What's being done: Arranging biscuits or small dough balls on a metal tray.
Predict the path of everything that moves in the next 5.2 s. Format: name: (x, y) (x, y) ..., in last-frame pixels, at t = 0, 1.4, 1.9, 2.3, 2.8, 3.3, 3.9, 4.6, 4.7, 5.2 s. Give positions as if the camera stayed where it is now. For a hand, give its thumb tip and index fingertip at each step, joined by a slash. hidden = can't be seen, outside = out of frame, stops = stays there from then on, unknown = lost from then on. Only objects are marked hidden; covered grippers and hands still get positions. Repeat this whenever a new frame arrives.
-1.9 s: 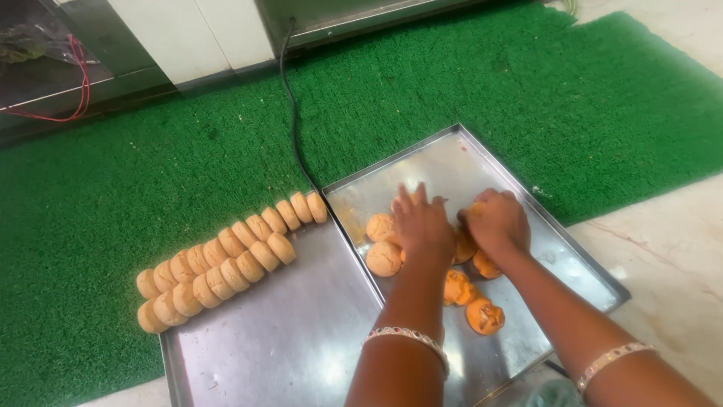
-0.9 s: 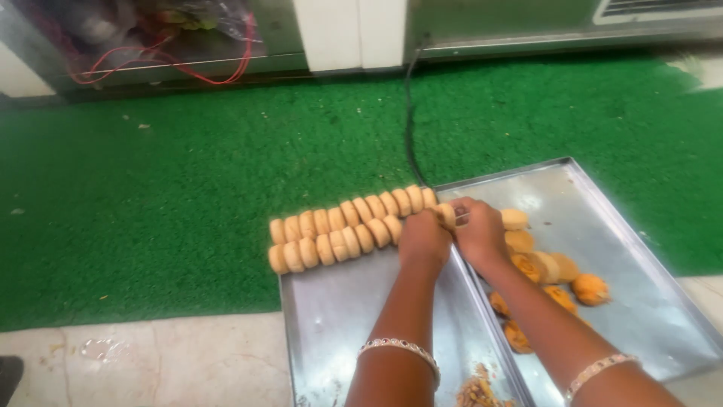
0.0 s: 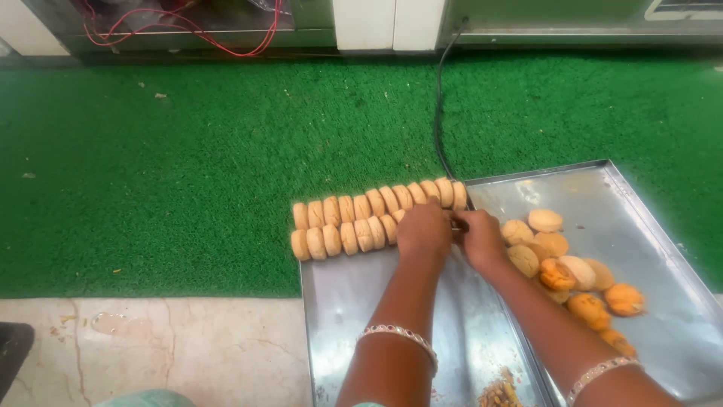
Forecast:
pale round biscuit: (450, 223) (433, 222) stops
pale round biscuit: (544, 220) (544, 220) (543, 219) (538, 217) (537, 216) (537, 216) (533, 197) (454, 208) (456, 208) (448, 221)
left hand: (444, 220)/(435, 216) (452, 193)/(443, 204) (523, 217)/(511, 218) (531, 235)/(512, 213) (529, 229)/(508, 216) (528, 226)/(509, 216) (511, 203)/(512, 186) (450, 204)/(446, 193) (454, 204)/(449, 195) (437, 223)/(434, 219)
right hand: (450, 230)/(448, 214) (463, 212)/(464, 209) (553, 218)/(556, 218) (549, 230)/(559, 203) (541, 230)/(545, 205) (540, 224)/(545, 206) (522, 207)/(548, 188) (444, 217)/(464, 195) (440, 216)/(461, 196) (440, 229)/(453, 209)

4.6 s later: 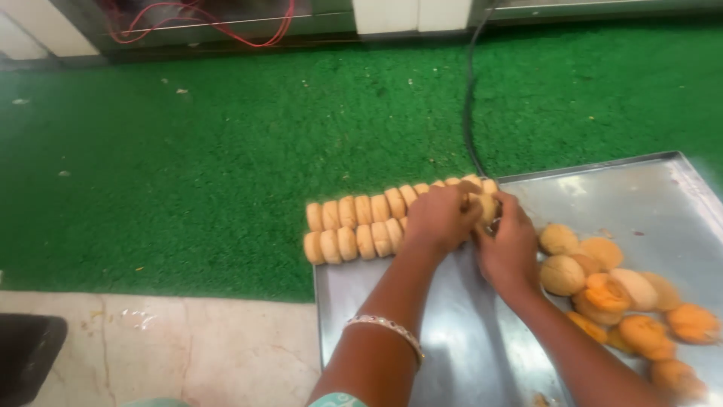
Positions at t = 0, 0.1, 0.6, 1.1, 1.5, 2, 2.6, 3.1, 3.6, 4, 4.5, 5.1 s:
pale round biscuit: (485, 208) (486, 210) (476, 222) (480, 233) (478, 226) stops
pale round biscuit: hidden hidden hidden hidden hidden hidden hidden hidden (599, 250) (602, 242) (608, 228) (523, 214)
left hand: (478, 205)/(475, 192) (483, 206)/(478, 195) (464, 225)/(461, 221) (465, 234)/(464, 223) (459, 242)/(465, 212) (456, 239)/(465, 210) (555, 241)/(568, 216) (604, 261)/(591, 242) (600, 263)/(586, 235) (603, 249)/(588, 226) (552, 233)/(565, 198) (474, 236)/(486, 218)
right hand: (472, 219)/(496, 195) (467, 219)/(493, 196) (467, 232)/(484, 209) (472, 236)/(489, 220) (467, 237)/(482, 209) (469, 234)/(486, 211) (577, 224)/(579, 226) (618, 257)/(626, 244) (624, 269)/(615, 238) (621, 260)/(610, 224) (605, 238)/(609, 216) (516, 218)/(528, 200)

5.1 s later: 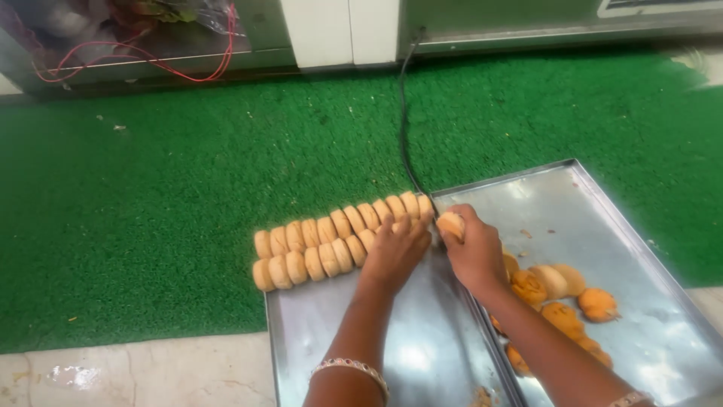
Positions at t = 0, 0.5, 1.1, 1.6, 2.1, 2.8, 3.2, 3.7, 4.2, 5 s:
pale round biscuit: (451, 225) (440, 226) (432, 234) (432, 227) (437, 230) stops
pale round biscuit: hidden (490, 243) (490, 243) (490, 243) (490, 243) (481, 242) (483, 239) (484, 238) (501, 232) (521, 252)
left hand: (413, 249)/(422, 232) (417, 242)/(423, 220) (413, 245)/(420, 219) (419, 240)/(421, 221) (429, 235)/(421, 213) (511, 276)/(492, 239) (500, 271)/(505, 257) (480, 235)/(468, 223) (491, 230)/(488, 215) (487, 289)/(481, 254)
right hand: (443, 229)/(452, 212) (436, 240)/(446, 209) (440, 248)/(435, 209) (441, 245)/(441, 200) (439, 232)/(453, 202) (512, 259)/(518, 242) (497, 255)/(500, 237) (488, 251)/(492, 229) (497, 245)/(505, 224) (530, 249)/(532, 237)

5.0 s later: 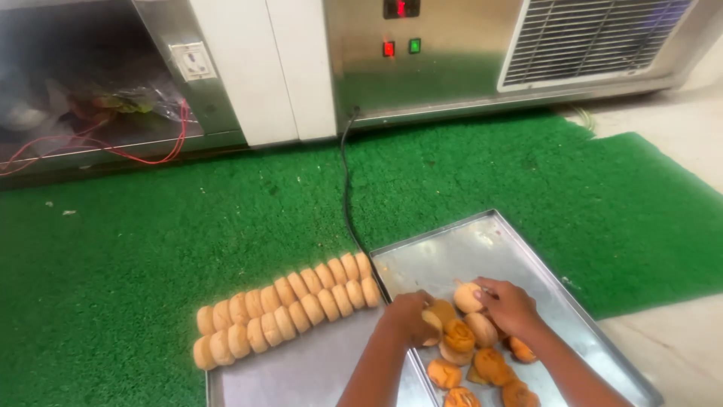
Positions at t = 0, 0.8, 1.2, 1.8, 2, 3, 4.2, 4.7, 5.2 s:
pale round biscuit: (469, 297) (413, 291) (294, 352) (223, 366) (218, 366) stops
pale round biscuit: (429, 327) (422, 320) (422, 320) (422, 320) (422, 320) (422, 320) (421, 315) (335, 328) (262, 357)
left hand: (435, 338)/(430, 303) (407, 294)/(398, 282) (297, 349)/(284, 346) (244, 372)/(223, 364) (235, 374)/(215, 362) (334, 305)/(314, 278) (423, 344)/(398, 304) (340, 325)/(328, 308) (285, 349)/(272, 340)
right hand: (476, 294)/(478, 281) (426, 283)/(423, 268) (313, 346)/(313, 335) (241, 368)/(245, 353) (226, 372)/(232, 357) (339, 313)/(342, 303) (423, 326)/(421, 302) (341, 320)/(353, 299) (293, 341)/(312, 326)

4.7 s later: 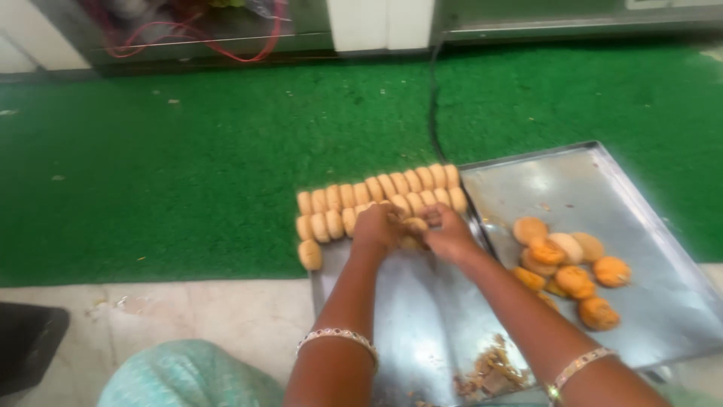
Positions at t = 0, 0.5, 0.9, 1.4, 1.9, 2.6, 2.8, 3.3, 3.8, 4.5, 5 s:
pale round biscuit: (415, 228) (353, 241) (334, 252) (325, 249) stops
pale round biscuit: (530, 231) (530, 231) (530, 231) (530, 231) (530, 231) (530, 231) (530, 231) (530, 231) (530, 231) (520, 216) (523, 209)
metal tray with crumb pile: (412, 300) (412, 300) (412, 300) (412, 300) (412, 300) (411, 300) (407, 296) (401, 296) (398, 299) (394, 286) (394, 286)
shiny metal tray: (587, 254) (587, 254) (587, 254) (587, 254) (587, 254) (581, 253) (582, 252) (579, 251) (568, 248) stops
left hand: (414, 230)/(400, 216) (362, 244)/(349, 236) (341, 259)/(320, 232) (340, 258)/(297, 251) (334, 281)/(296, 265) (312, 267)/(308, 266) (313, 259)/(306, 261) (313, 259)/(303, 260) (310, 269)/(293, 270) (510, 224)/(502, 197) (529, 235)/(516, 220)
right hand: (411, 229)/(422, 213) (366, 240)/(382, 231) (345, 264)/(343, 251) (350, 301)/(360, 242) (355, 292)/(368, 249) (489, 232)/(492, 235) (486, 223)/(491, 229) (460, 236)/(469, 230) (469, 239)/(471, 237) (514, 225)/(521, 202) (519, 211)/(518, 202)

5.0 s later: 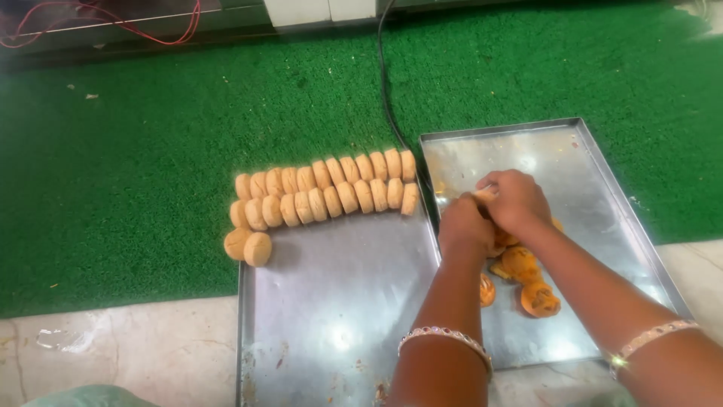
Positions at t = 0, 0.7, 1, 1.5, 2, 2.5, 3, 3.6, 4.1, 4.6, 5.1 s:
pale round biscuit: (410, 199) (410, 199) (410, 199) (410, 199) (410, 199) (410, 199) (410, 199) (401, 221) (394, 238) (422, 205) (417, 193)
pale round biscuit: (485, 197) (400, 220) (353, 237) (290, 242) (284, 238) (282, 240) stops
left hand: (492, 225)/(480, 208) (389, 225)/(393, 217) (349, 238)/(353, 230) (280, 240)/(278, 237) (267, 248)/(249, 226) (269, 256)/(235, 229) (266, 224)/(235, 229) (308, 217)/(297, 209) (383, 226)/(391, 211) (405, 214)/(410, 193) (403, 201)/(409, 178)
right hand: (482, 199)/(482, 189) (384, 231)/(397, 208) (348, 249)/(351, 223) (297, 249)/(290, 226) (286, 247)/(284, 225) (276, 253)/(279, 230) (273, 255)/(277, 227) (333, 230)/(349, 219) (400, 251)/(401, 219) (422, 215)/(425, 193) (416, 200)/(418, 184)

